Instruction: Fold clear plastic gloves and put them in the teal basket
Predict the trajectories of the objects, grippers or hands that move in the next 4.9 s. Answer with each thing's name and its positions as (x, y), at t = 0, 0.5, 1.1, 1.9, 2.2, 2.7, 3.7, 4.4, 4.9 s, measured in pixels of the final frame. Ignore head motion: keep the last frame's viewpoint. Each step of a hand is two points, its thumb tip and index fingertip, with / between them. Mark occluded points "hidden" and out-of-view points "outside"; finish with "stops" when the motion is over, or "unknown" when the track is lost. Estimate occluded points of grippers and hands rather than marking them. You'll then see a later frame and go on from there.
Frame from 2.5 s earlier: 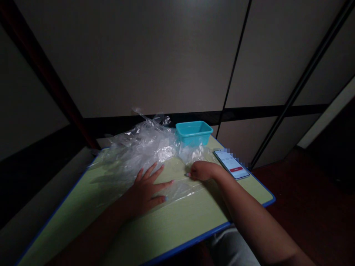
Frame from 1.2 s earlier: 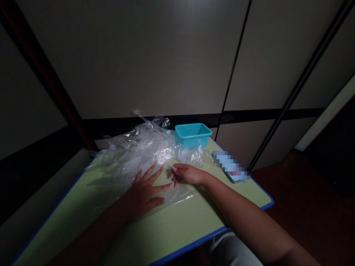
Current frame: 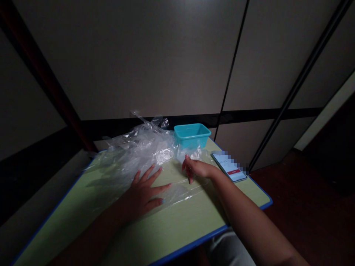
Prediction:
right hand: (185, 154)/(183, 174) (186, 154)/(185, 173) (185, 150)/(177, 166) (179, 157)/(176, 177) (182, 156)/(181, 177) (184, 156)/(185, 177) (185, 148)/(177, 158) (180, 153)/(174, 174) (184, 154)/(182, 176)

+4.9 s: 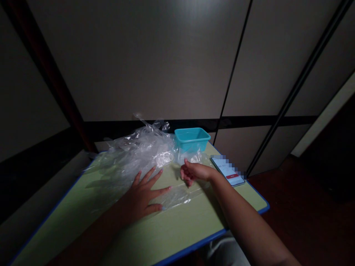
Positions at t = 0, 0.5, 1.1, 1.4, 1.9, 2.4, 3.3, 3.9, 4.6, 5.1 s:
left hand: (161, 207)/(169, 188) (162, 207)/(170, 188) (159, 198)/(165, 177) (154, 192)/(159, 174) (154, 192)/(160, 176) (155, 193)/(161, 178) (153, 193)/(160, 185) (156, 198)/(164, 186) (163, 202)/(171, 188) (164, 202)/(172, 189)
right hand: (184, 157)/(182, 179) (181, 163)/(186, 178) (183, 160)/(183, 172) (180, 169)/(184, 174) (179, 176)/(186, 186) (179, 177)/(185, 185) (181, 173)/(185, 177) (180, 180)/(187, 184) (180, 178)/(188, 184) (174, 176)/(177, 185)

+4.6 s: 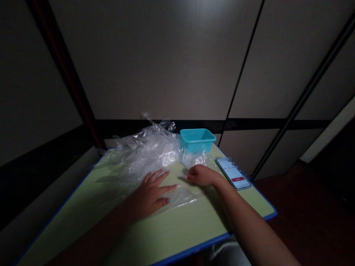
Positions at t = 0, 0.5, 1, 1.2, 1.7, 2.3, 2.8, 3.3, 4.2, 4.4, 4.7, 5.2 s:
left hand: (168, 200)/(176, 187) (168, 200)/(177, 188) (167, 201)/(175, 188) (167, 200)/(175, 188) (167, 201)/(175, 188) (167, 201)/(176, 188) (164, 199)/(171, 182) (162, 194)/(170, 182) (169, 204)/(177, 186) stops
right hand: (185, 178)/(192, 184) (179, 176)/(181, 185) (181, 178)/(184, 186) (183, 179)/(186, 184) (193, 179)/(193, 182) (192, 174)/(196, 179) (185, 171)/(188, 177) (181, 175)/(185, 183) (181, 181)/(186, 190) (182, 181)/(186, 189) (183, 177)/(182, 171) (180, 189)/(170, 171)

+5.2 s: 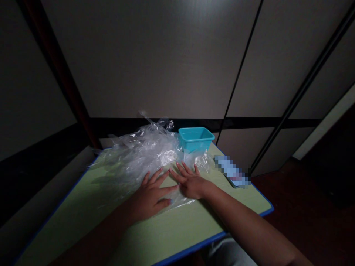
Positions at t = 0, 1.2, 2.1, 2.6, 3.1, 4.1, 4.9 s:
flattened clear plastic glove: (177, 197) (177, 197) (177, 197) (177, 197) (164, 204) (163, 202) (159, 202)
right hand: (180, 188)/(169, 170) (191, 184)/(185, 166) (184, 189)/(175, 177) (182, 211)/(171, 191) (182, 219)/(170, 197) unknown

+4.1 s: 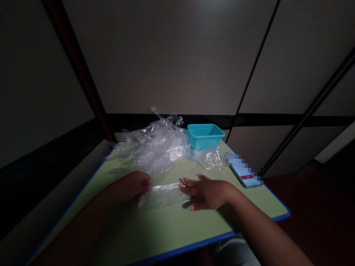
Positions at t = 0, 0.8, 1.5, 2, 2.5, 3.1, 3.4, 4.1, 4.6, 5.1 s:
flattened clear plastic glove: (171, 195) (166, 195) (161, 191) (158, 190) (158, 191) (164, 194) (164, 195) (176, 195) (177, 194) (180, 193)
left hand: (149, 191)/(147, 192) (151, 179)/(154, 180) (150, 171)/(153, 171) (154, 165)/(154, 166) (157, 169)/(157, 170) (161, 170)/(161, 174) (165, 172)/(165, 175) (166, 168)/(174, 174) (170, 171)/(178, 175) (174, 186)/(178, 174)

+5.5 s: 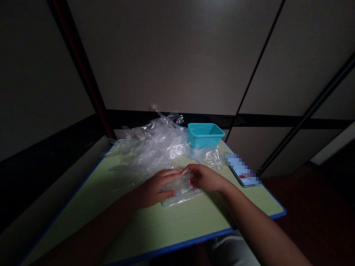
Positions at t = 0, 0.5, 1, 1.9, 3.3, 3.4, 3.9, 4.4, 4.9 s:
left hand: (176, 194)/(185, 174) (179, 204)/(183, 173) (179, 191)/(187, 176) (180, 198)/(188, 183) stops
right hand: (189, 183)/(183, 177) (194, 182)/(185, 175) (195, 179)/(186, 174) (194, 180)/(188, 174) (191, 186)/(191, 166) (190, 203)/(189, 177) (190, 214)/(188, 191) (188, 217)/(188, 191) (188, 216)/(190, 191)

